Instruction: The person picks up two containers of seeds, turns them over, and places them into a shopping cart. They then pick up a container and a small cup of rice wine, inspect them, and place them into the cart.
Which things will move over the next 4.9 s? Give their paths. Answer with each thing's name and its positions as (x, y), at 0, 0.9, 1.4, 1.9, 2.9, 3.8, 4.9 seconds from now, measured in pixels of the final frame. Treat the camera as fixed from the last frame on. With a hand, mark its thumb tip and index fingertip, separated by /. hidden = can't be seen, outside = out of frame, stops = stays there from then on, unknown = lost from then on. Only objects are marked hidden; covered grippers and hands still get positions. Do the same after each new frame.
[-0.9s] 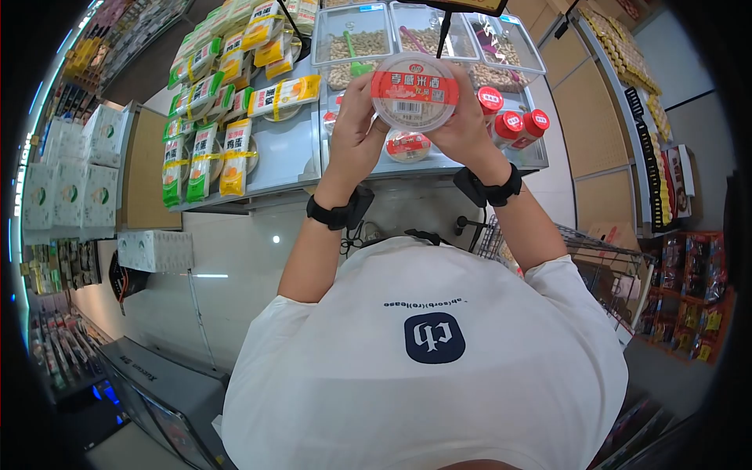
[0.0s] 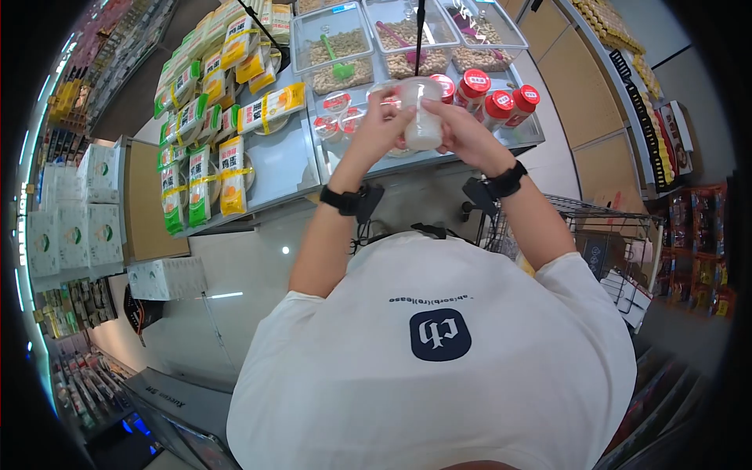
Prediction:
small cup of rice wine with red label: (421, 114) (477, 220) (477, 266) (470, 258) stops
left hand: (414, 108)/(395, 93) (524, 224)/(544, 206) (539, 269)/(556, 270) (530, 260)/(549, 254) (545, 251)/(555, 247) (271, 267)/(270, 267) (312, 394)/(314, 393)
right hand: (431, 102)/(422, 122) (531, 222)/(543, 214) (541, 276)/(561, 280) (525, 270)/(535, 274) (522, 271)/(539, 274) (492, 255)/(493, 260) (471, 278)/(472, 292)

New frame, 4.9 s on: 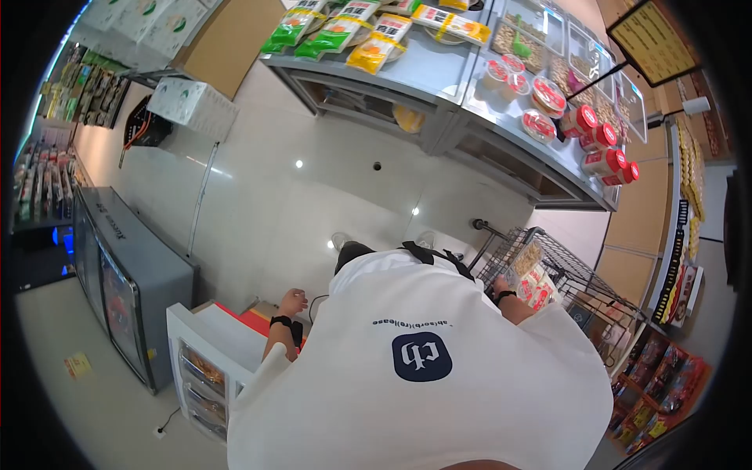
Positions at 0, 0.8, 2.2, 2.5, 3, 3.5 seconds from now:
wire shopping cart: (562, 288) (562, 288) (562, 288) (562, 288) (503, 266) (512, 274)
left hand: (302, 292)/(304, 292) (240, 288)/(243, 287) (235, 177)/(230, 178) (270, 152)/(266, 155) (308, 254)/(305, 253) (306, 245)/(307, 242)
right hand: (499, 273)/(489, 285) (441, 269)/(446, 273) (368, 296)/(376, 297) (435, 328)/(429, 332) (602, 330)/(603, 333) (646, 317)/(652, 314)

